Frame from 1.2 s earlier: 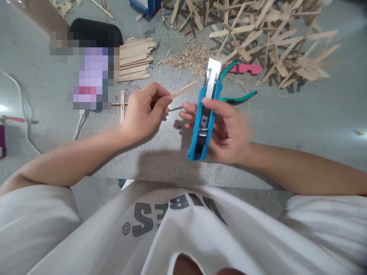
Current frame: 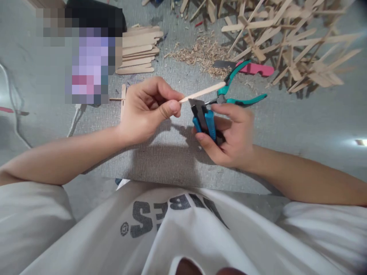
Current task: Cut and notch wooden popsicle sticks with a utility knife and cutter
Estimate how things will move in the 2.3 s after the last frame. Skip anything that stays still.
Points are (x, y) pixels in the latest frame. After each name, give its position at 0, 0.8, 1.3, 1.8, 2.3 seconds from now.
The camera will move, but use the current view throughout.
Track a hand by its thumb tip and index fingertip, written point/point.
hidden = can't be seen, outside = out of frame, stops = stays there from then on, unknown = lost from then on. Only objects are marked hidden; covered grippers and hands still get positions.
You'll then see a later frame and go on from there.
wooden popsicle stick: (198, 95) (206, 124) (205, 130) (205, 135) (206, 133)
blue utility knife: (204, 125) (216, 131) (214, 135) stops
left hand: (188, 106)/(173, 106) (188, 136)/(186, 119) (190, 149)/(182, 124) (196, 147)/(180, 132) (193, 157)/(185, 130)
right hand: (194, 137)/(201, 108) (204, 134)/(196, 116) (203, 136)/(193, 120) (201, 140)/(190, 122) (202, 138)/(189, 123)

